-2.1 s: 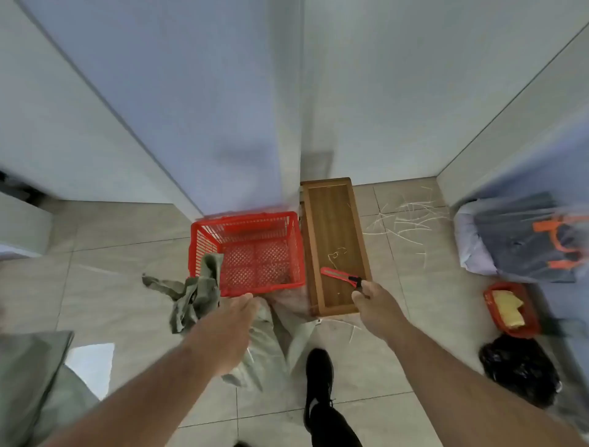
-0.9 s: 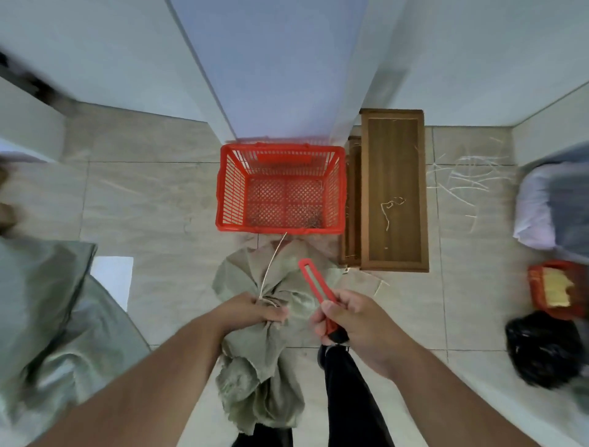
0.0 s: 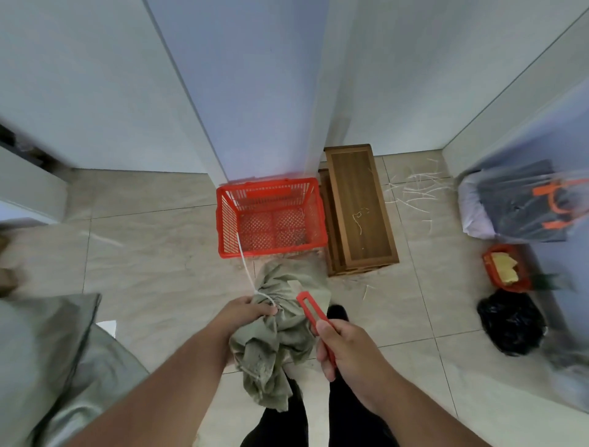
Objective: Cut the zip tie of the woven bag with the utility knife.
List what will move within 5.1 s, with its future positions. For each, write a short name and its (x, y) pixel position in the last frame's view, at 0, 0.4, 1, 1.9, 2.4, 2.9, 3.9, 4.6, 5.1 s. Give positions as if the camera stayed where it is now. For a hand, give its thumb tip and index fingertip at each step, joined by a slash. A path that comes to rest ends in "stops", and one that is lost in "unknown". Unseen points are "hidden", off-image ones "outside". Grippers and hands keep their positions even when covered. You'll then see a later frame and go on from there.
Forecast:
red utility knife: (318, 323) (313, 300) (297, 319) (302, 273) (318, 298) (307, 328) (303, 307) (317, 300) (314, 274)
green woven bag: (279, 327) (274, 330) (278, 315) (282, 311) (289, 314) (291, 317) (292, 308) (295, 313) (290, 308)
white zip tie: (249, 275) (264, 275) (256, 255) (286, 255) (275, 266) (276, 270) (278, 270) (279, 267) hidden
left hand: (278, 315)/(273, 311) (275, 326)/(280, 308) (280, 297)/(280, 293) (280, 311)/(286, 281) (280, 298)/(278, 294) (289, 303)/(287, 295) (289, 299)/(291, 292) (303, 290)/(305, 282) (284, 304)/(290, 295)
right hand: (320, 323)/(316, 348) (295, 315)/(298, 313) (280, 318)/(290, 325) (298, 285)/(309, 295) (322, 306)/(314, 318) (303, 328)/(303, 337) (301, 304)/(291, 317) (311, 299)/(305, 322) (296, 288)/(302, 286)

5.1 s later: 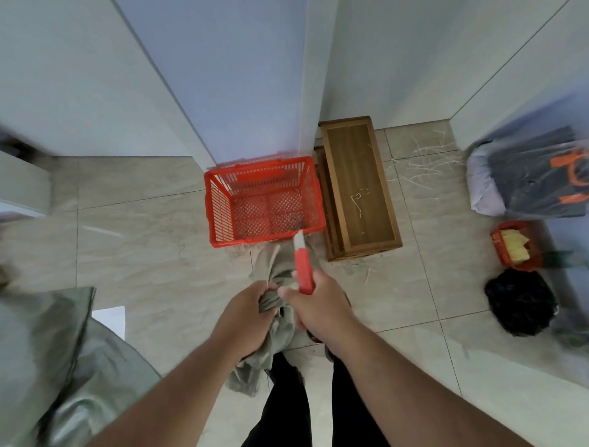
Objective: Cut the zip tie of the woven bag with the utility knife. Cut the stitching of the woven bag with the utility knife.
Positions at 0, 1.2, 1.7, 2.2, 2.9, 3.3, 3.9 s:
red utility knife: (304, 272) (321, 267) (335, 261) (383, 239) (242, 245) (198, 243) (218, 245)
green woven bag: (277, 312) (287, 298) (255, 296) (267, 281) (218, 319) (209, 342) (244, 326)
left hand: (272, 305)/(279, 296) (278, 281)/(281, 268) (190, 232)/(182, 241) (198, 262)/(214, 261) (134, 270)/(135, 265) (158, 324)/(158, 327) (180, 294)/(175, 288)
right hand: (283, 289)/(290, 286) (298, 282)/(298, 284) (312, 267)/(322, 287) (360, 252)/(359, 258) (236, 265)/(245, 276) (196, 259)/(205, 283) (216, 263)/(240, 279)

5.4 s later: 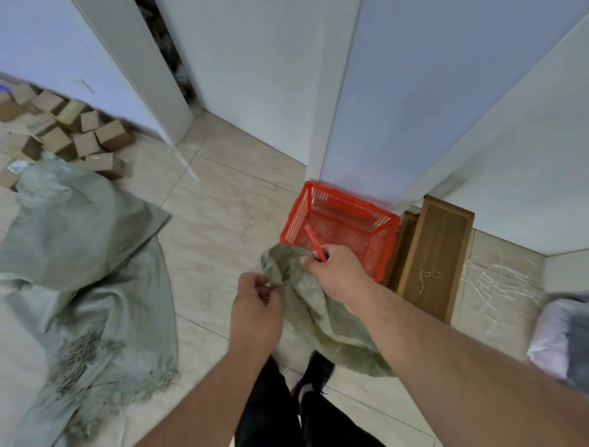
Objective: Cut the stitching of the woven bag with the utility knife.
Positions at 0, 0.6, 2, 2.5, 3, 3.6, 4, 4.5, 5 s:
red utility knife: (317, 245) (320, 245) (332, 247) (333, 245) (334, 245) (344, 257) (329, 291) (320, 290) (321, 290)
green woven bag: (315, 309) (322, 317) (325, 309) (324, 312) (322, 312) (328, 307) (329, 302) (340, 289) (347, 288)
left hand: (275, 284)/(267, 279) (295, 287)/(286, 292) (293, 286)/(294, 283) (305, 279)/(302, 268) (295, 283)/(299, 275) (298, 283)/(311, 265) (302, 283)/(314, 260) (302, 289)/(319, 269) (303, 289)/(321, 270)
right hand: (301, 259)/(316, 266) (299, 256)/(313, 268) (307, 270)/(320, 268) (308, 268)/(319, 263) (311, 266)/(320, 263) (340, 265)/(335, 277) (345, 306)/(337, 291) (342, 326)/(332, 299) (346, 307)/(338, 291)

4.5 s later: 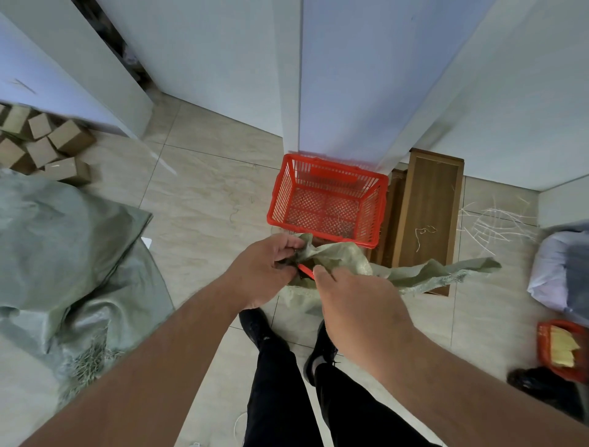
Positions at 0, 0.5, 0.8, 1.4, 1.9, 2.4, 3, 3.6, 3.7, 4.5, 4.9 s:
red utility knife: (307, 271) (308, 271) (316, 277) (413, 236) (383, 240) (358, 246) (367, 264) (386, 265) (353, 252) (359, 231) (364, 232)
green woven bag: (329, 265) (337, 263) (344, 264) (331, 268) (319, 265) (270, 268) (255, 255) (270, 248) (266, 250) (260, 249) (265, 243)
left hand: (289, 273)/(304, 248) (290, 272)/(307, 249) (292, 277)/(311, 253) (281, 256)/(294, 209) (251, 272)/(273, 269) (345, 276)/(340, 289) (327, 293)/(322, 275) (317, 285)/(324, 256) (317, 288)/(324, 259) (312, 270)/(313, 273) (316, 284)/(336, 265)
right hand: (336, 305)/(322, 278) (337, 285)/(326, 269) (345, 290)/(334, 280) (385, 255)/(402, 252) (369, 257)/(376, 263) (345, 264)/(352, 266) (342, 284)/(370, 286) (365, 285)/(383, 261) (334, 281)/(354, 254) (347, 248)/(355, 255) (350, 242)/(356, 254)

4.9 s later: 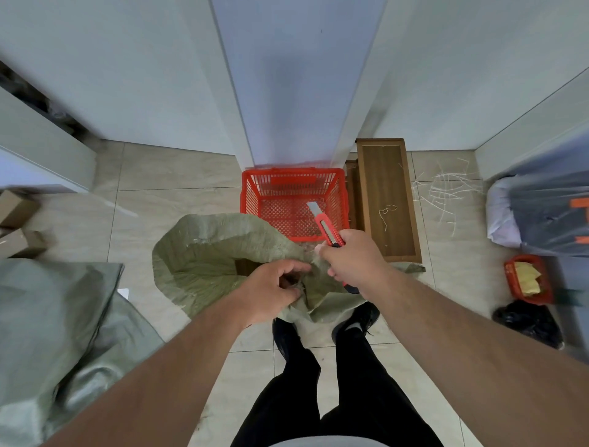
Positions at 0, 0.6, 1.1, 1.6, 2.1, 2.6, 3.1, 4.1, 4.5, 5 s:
red utility knife: (329, 231) (321, 285) (308, 287) (341, 282) (376, 253) (365, 239) (370, 239) (360, 242) (372, 298) (355, 291)
green woven bag: (244, 265) (243, 262) (240, 260) (235, 260) (252, 257) (244, 297) (259, 297) (265, 288) (271, 285) (270, 283)
left hand: (300, 289)/(313, 267) (299, 288)/(308, 259) (294, 289)/(304, 261) (282, 282)/(292, 245) (274, 287)/(290, 259) (351, 264)/(348, 291) (368, 269)/(363, 268) (335, 292)/(351, 279) (341, 291)/(352, 266) (338, 295)/(350, 267)
right hand: (320, 243)/(328, 253) (336, 289)/(332, 286) (340, 300)/(332, 292) (351, 290)/(352, 291) (371, 270)/(375, 269) (355, 260)/(356, 255) (362, 260)/(360, 254) (345, 256)/(351, 257) (384, 304)/(370, 288) (382, 302)/(361, 283)

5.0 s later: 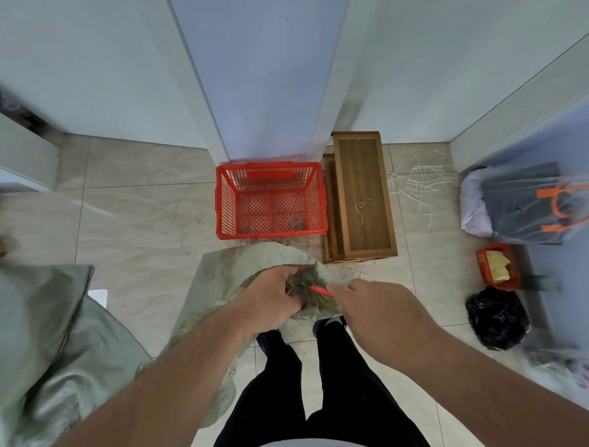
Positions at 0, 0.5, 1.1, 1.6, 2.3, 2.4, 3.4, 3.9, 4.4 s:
red utility knife: (321, 290) (316, 290) (313, 289) (355, 290) (349, 244) (350, 241) (384, 250) (385, 256) (371, 248)
green woven bag: (235, 286) (236, 283) (233, 284) (242, 273) (261, 304) (261, 308) (260, 320) (245, 327) (250, 316)
left hand: (305, 295)/(318, 265) (300, 291)/(316, 267) (296, 293)/(320, 277) (281, 281)/(298, 245) (239, 348)/(200, 319) (218, 379)/(200, 365) (156, 389)/(153, 316) (132, 383)/(133, 377) (137, 311)/(153, 319)
right hand: (348, 301)/(327, 282) (337, 299)/(326, 290) (337, 301)/(329, 289) (376, 297)/(365, 292) (337, 263)/(334, 271) (339, 260)/(338, 270) (384, 274)/(377, 274) (373, 276)/(366, 279) (353, 276)/(356, 275)

